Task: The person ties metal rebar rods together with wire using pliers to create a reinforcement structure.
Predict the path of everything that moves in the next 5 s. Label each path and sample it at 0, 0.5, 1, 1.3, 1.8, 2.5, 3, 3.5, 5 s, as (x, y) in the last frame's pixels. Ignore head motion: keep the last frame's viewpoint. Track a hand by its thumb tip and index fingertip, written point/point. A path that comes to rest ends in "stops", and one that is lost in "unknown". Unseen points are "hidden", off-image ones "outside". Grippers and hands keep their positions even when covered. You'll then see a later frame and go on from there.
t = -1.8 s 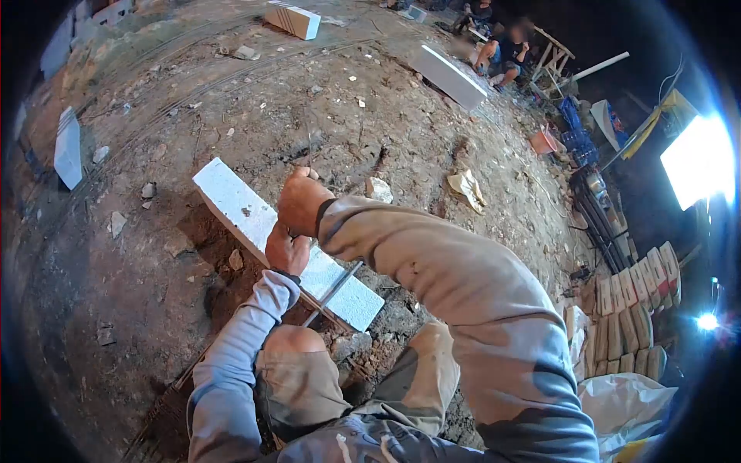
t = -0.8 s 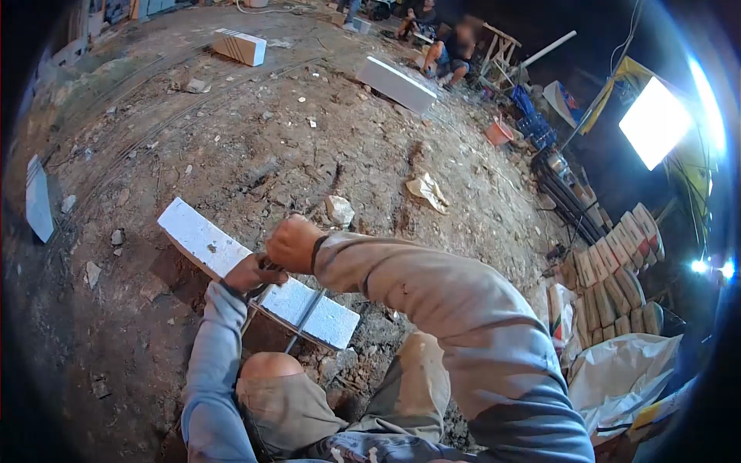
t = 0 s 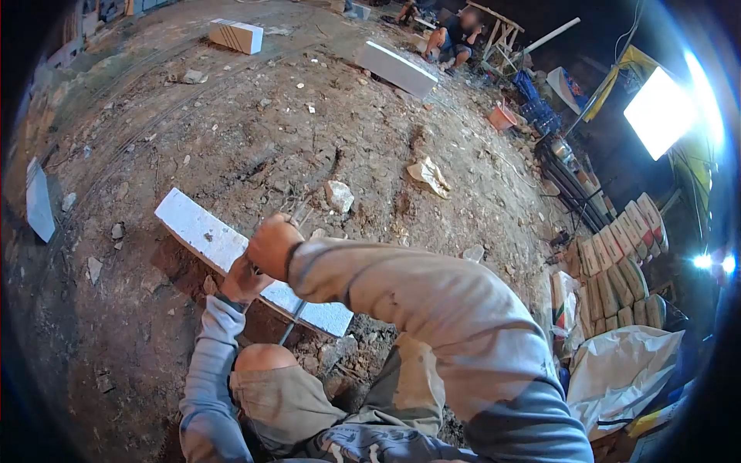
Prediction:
long steel pincer pliers: (270, 262) (274, 269) (310, 294) (302, 282) (310, 271) stops
rectangular rebar stirrup: hidden hidden hidden hidden (194, 438) (228, 375) (233, 369) stops
left hand: (280, 272)/(274, 252) (292, 286)/(290, 272) (179, 400)/(175, 399) (218, 444)/(211, 445) (210, 440)/(192, 442) (229, 371)/(228, 373) (254, 385)/(247, 381) (261, 383)/(257, 381) (259, 384)/(251, 376)
right hand: (268, 257)/(272, 255) (289, 265)/(289, 262) (332, 314)/(331, 313) (305, 289)/(309, 292) (319, 271)/(323, 277) (333, 374)/(331, 376) (304, 376)/(297, 374) (274, 373)/(263, 367) (271, 385)/(274, 382)

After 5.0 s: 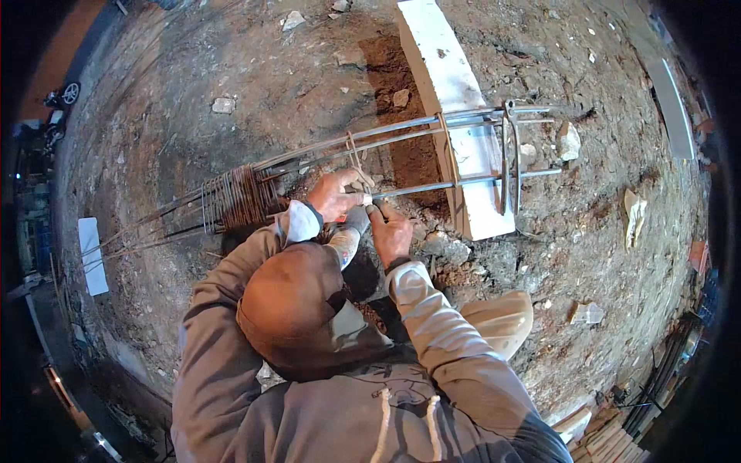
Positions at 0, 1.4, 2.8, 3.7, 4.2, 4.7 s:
left hand: (367, 200)/(367, 187) (361, 211)/(359, 188) (355, 187)/(358, 187) (360, 197)/(358, 196) (361, 198)/(358, 195) (333, 164)/(326, 175)
right hand: (374, 212)/(378, 213) (374, 208)/(376, 207) (369, 199)/(377, 204) (370, 239)/(373, 241) (384, 204)/(390, 203) (501, 162)/(520, 152)

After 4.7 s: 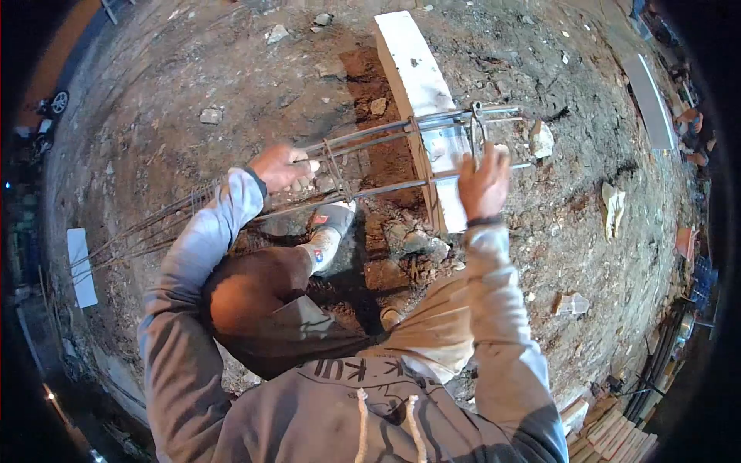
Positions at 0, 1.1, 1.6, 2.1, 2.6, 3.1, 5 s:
long steel pincer pliers: (478, 141) (377, 236) (378, 256) (376, 246) (390, 235) (392, 240) (371, 243)
left hand: (315, 165)/(308, 176) (341, 208)/(344, 213) (365, 207)/(377, 213) (371, 211)/(367, 214) (376, 202)/(378, 214) (372, 199)/(383, 213) (351, 214)/(352, 216)
right hand: (468, 156)/(486, 146) (380, 261)/(370, 223) (364, 252)/(361, 264) (374, 264)/(373, 281) (411, 255)/(412, 243) (399, 264)/(415, 244) (373, 266)/(367, 280)

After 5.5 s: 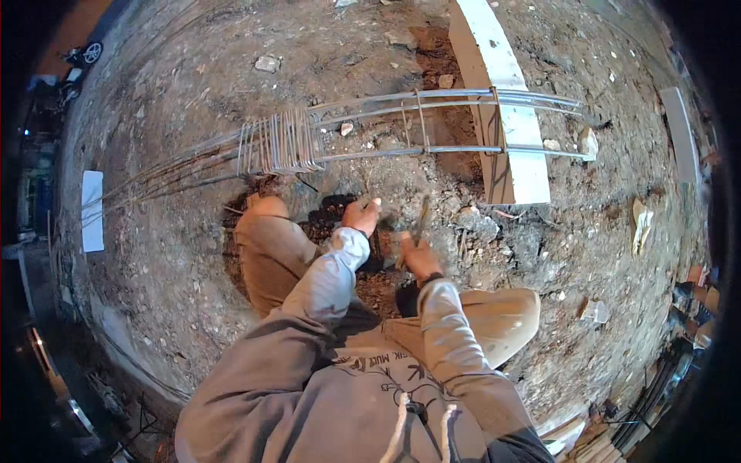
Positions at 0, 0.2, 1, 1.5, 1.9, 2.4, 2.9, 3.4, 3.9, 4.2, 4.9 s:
long steel pincer pliers: (419, 226) (382, 245) (407, 225) stops
rectangular rebar stirrup: hidden hidden (353, 125) (341, 127) (330, 127) (324, 127) (325, 129) (325, 128) (322, 129) (320, 127) (318, 136)
left hand: (380, 201)/(374, 201) (377, 201)/(378, 201) (312, 191)/(321, 192) (313, 163)/(313, 151) (301, 168)/(306, 154) (325, 159)/(321, 149) (329, 160)/(322, 150) (327, 160)/(327, 145) (329, 159)/(328, 144) (326, 156)/(326, 145) (325, 168)/(317, 147)
right hand: (406, 233)/(409, 236) (379, 221)/(390, 215) (347, 141)/(359, 146) (343, 145)/(349, 149) (335, 144)/(341, 146) (354, 207)/(359, 209) (348, 165)/(348, 161) (345, 167)/(343, 165) (340, 169)/(340, 168) (337, 167)/(339, 164) (331, 166)/(337, 168)

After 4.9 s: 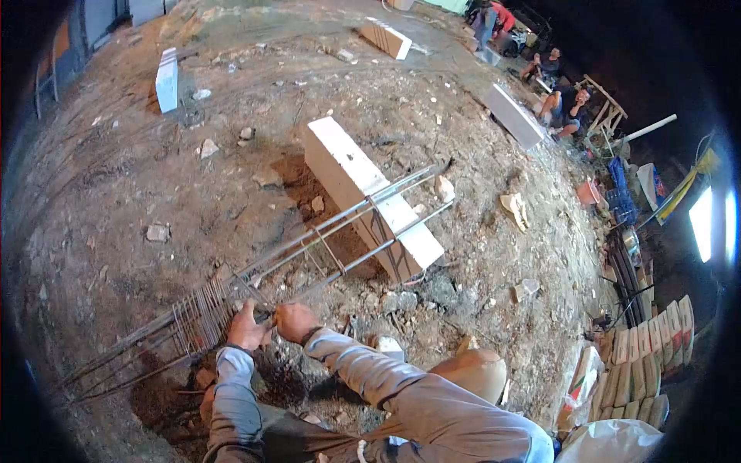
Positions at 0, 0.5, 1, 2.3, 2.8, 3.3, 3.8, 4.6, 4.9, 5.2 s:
long steel pincer pliers: (350, 334) (350, 334) (350, 334) (350, 334) (350, 334) (350, 334) (350, 334) (349, 336) (350, 347) (323, 343)
left hand: (275, 320)/(257, 305) (265, 314)/(256, 309) (260, 311)/(253, 300) (259, 308)/(257, 303) (264, 321)/(261, 316) (263, 327)/(266, 314) (266, 312)/(261, 311) (261, 320)/(263, 326) (267, 312)/(282, 316) (269, 314)/(280, 318)
right hand: (277, 316)/(281, 316) (272, 312)/(280, 313) (272, 315)/(279, 318) (270, 318)/(277, 321) (274, 317)/(279, 320) (284, 336)/(284, 337) (274, 334)/(275, 333) (336, 351)/(357, 340) (346, 346)/(350, 347) (332, 346)/(321, 349)

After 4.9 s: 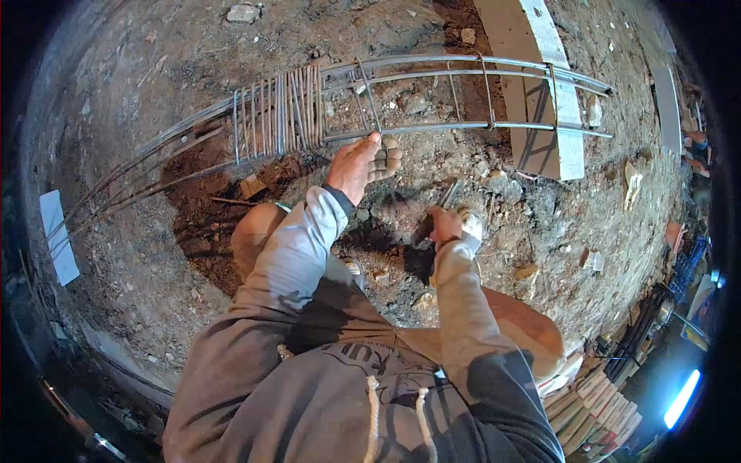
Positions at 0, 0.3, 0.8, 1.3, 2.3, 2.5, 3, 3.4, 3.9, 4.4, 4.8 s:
long steel pincer pliers: (438, 211) (433, 206) (418, 194) (413, 185) (410, 198) (414, 193) (412, 192) (385, 202) (396, 195) (393, 200) (379, 211)
left hand: (375, 133)/(391, 145) (377, 137)/(388, 146) (378, 145)/(385, 154) (376, 152)/(385, 156) (396, 143)/(405, 156) (401, 140)/(417, 151) (403, 145)/(409, 156) (402, 151)/(408, 161) (402, 152)/(399, 160) (371, 157)/(375, 159) (360, 191)/(360, 184)
right hand: (434, 208)/(435, 209) (441, 216)/(424, 211) (420, 232)/(420, 203) (433, 223)/(425, 184) (414, 225)/(404, 238) (414, 225)/(428, 212) (418, 210)/(429, 209) (371, 229)/(371, 239) (386, 224)/(385, 227) (391, 219)/(375, 228) (391, 223)/(404, 211)

